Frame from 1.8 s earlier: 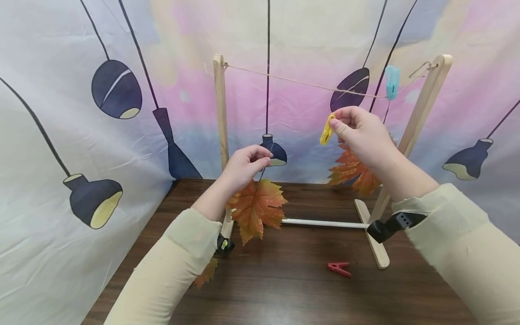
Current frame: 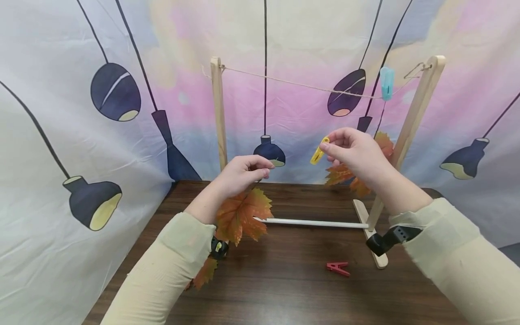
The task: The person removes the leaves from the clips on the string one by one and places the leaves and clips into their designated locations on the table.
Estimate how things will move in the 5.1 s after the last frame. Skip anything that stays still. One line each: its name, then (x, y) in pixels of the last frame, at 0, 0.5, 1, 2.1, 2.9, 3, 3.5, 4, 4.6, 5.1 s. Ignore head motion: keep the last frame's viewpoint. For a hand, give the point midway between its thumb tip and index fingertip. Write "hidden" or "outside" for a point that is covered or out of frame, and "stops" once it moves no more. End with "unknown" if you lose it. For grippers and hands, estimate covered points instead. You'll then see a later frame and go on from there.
orange maple leaf: (242, 214) (240, 216) (235, 219) (229, 217) (221, 219) (221, 219) (218, 221) (216, 225) (212, 230) (210, 232)
yellow clothespin: (319, 152) (325, 155) (326, 162) (329, 175) (327, 184) (328, 185) (330, 186) (332, 190) (333, 202) (338, 205)
left hand: (264, 170) (263, 175) (261, 180) (261, 189) (258, 197) (257, 197) (254, 200) (252, 203) (249, 211) (246, 213)
right hand: (317, 144) (322, 148) (323, 154) (326, 169) (327, 183) (328, 183) (330, 184) (333, 188) (335, 200) (339, 203)

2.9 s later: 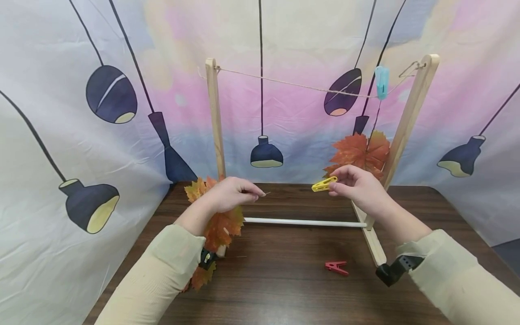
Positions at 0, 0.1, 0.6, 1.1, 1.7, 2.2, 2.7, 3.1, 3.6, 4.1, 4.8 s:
orange maple leaf: (219, 220) (218, 220) (216, 222) (214, 226) (210, 231) (208, 233) (206, 236) (206, 238) (205, 240) (204, 245) (200, 252)
yellow clothespin: (324, 184) (325, 184) (326, 185) (329, 189) (331, 201) (336, 205) (341, 214) (341, 220) (342, 225) (342, 230) (340, 238)
left hand: (255, 197) (255, 198) (252, 201) (249, 204) (246, 212) (244, 214) (241, 216) (241, 221) (239, 226) (238, 232) (233, 241)
right hand: (324, 183) (325, 183) (327, 184) (330, 187) (332, 200) (336, 203) (342, 213) (344, 220) (345, 225) (344, 230) (342, 238)

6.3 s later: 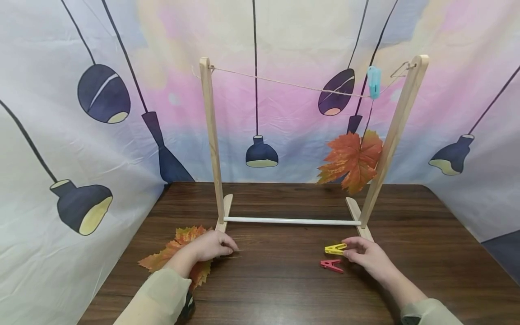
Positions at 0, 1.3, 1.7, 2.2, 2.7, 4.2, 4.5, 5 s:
left hand: (229, 253) (228, 255) (228, 254) (228, 254) (229, 254) (235, 241) (238, 239) (243, 229)
right hand: (337, 249) (335, 257) (335, 258) (335, 258) (335, 258) (339, 245) (338, 241) (336, 228)

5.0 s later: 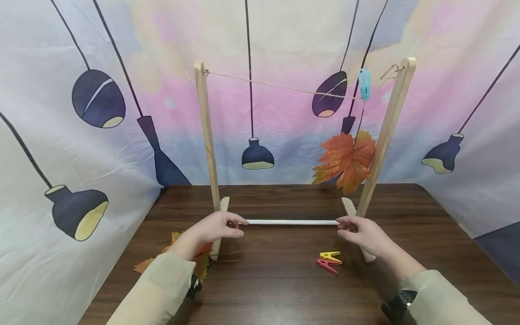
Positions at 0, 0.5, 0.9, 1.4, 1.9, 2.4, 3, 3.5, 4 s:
left hand: (240, 230) (247, 219) (249, 211) (253, 205) (258, 197) (268, 184) (278, 170) (297, 150) (299, 137)
right hand: (332, 227) (335, 213) (336, 206) (340, 198) (343, 188) (350, 174) (353, 154) (356, 137) (359, 120)

